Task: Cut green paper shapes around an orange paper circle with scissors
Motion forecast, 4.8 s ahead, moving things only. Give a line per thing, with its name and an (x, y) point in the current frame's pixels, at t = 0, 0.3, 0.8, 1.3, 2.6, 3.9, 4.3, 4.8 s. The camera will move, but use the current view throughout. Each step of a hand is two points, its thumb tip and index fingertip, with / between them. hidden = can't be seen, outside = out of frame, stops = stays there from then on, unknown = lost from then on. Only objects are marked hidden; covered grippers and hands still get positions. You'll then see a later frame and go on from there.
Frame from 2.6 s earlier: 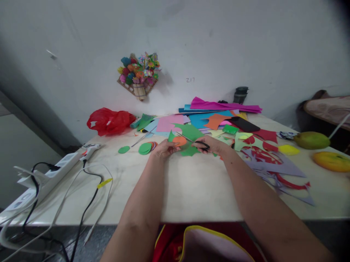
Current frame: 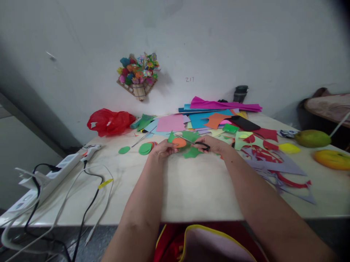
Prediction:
black-handled scissors: (197, 144) (197, 144) (198, 144) (198, 144) (198, 145) (192, 146) (193, 151) (193, 151)
orange paper circle: (179, 143) (179, 143) (180, 143) (180, 143) (180, 144) (178, 136) (180, 139) (188, 145)
large green paper sheet: (190, 140) (190, 140) (190, 141) (190, 141) (190, 140) (194, 133) (194, 133) (197, 132)
left hand: (180, 146)/(177, 144) (180, 146)/(178, 144) (181, 146)/(178, 144) (182, 145)/(180, 144) (181, 145)/(179, 145) (180, 137)/(178, 138) (183, 139)/(182, 139) (191, 146)/(188, 147)
right hand: (194, 147)/(199, 150) (193, 148)/(197, 150) (192, 148)/(198, 149) (194, 147)/(199, 149) (194, 148)/(195, 151) (188, 150)/(192, 148) (190, 144)/(192, 146) (189, 142)/(194, 145)

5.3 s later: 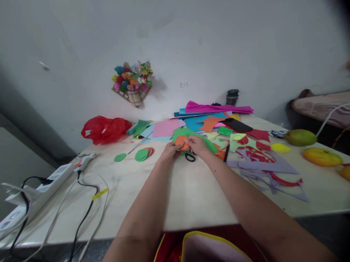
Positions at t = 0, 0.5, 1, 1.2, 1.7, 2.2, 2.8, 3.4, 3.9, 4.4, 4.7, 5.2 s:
black-handled scissors: (188, 155) (188, 155) (188, 155) (188, 155) (188, 155) (186, 152) (188, 147) (187, 143) (186, 146) stops
orange paper circle: (183, 143) (182, 141) (185, 146) (184, 145) (180, 142) (174, 141) stops
large green paper sheet: (191, 135) (192, 135) (192, 135) (192, 136) (190, 135) (188, 138) (183, 142) (186, 159) stops
left hand: (186, 143)/(184, 145) (186, 141)/(185, 144) (188, 146)/(186, 149) (188, 145)/(187, 147) (185, 141)/(183, 144) (178, 138)/(177, 140) (174, 138)/(173, 139) (175, 138)/(173, 138) stops
right hand: (185, 141)/(187, 143) (184, 140)/(187, 143) (186, 142)/(192, 146) (186, 141)/(191, 145) (185, 141)/(188, 146) (189, 155)/(189, 153) (191, 149)/(189, 147) (181, 142)/(184, 143) (180, 144)/(185, 147) stops

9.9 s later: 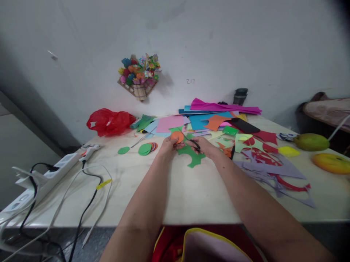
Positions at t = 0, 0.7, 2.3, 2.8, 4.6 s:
small green paper piece: (177, 130) (177, 130) (179, 132) (180, 133) (182, 135)

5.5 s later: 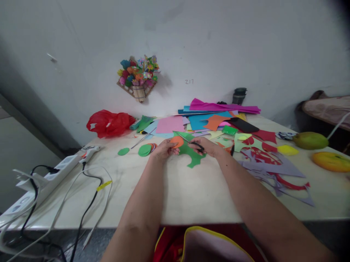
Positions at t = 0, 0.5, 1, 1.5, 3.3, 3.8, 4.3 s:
black-handled scissors: (191, 143) (191, 143) (192, 144) (193, 144) (195, 131) stops
orange paper circle: (177, 142) (177, 142) (177, 142) (177, 142) (185, 142) stops
left hand: (179, 144)/(178, 143) (179, 144)/(178, 143) (179, 144)/(178, 144) (178, 145)/(178, 143) (188, 143)/(188, 143) (189, 141)/(188, 140) (188, 139)/(188, 139)
right hand: (186, 147)/(191, 148) (186, 147)/(191, 148) (188, 146)/(194, 148) (188, 148)/(194, 149) (188, 138)/(190, 130) (189, 135)/(192, 128) (189, 136)/(192, 128)

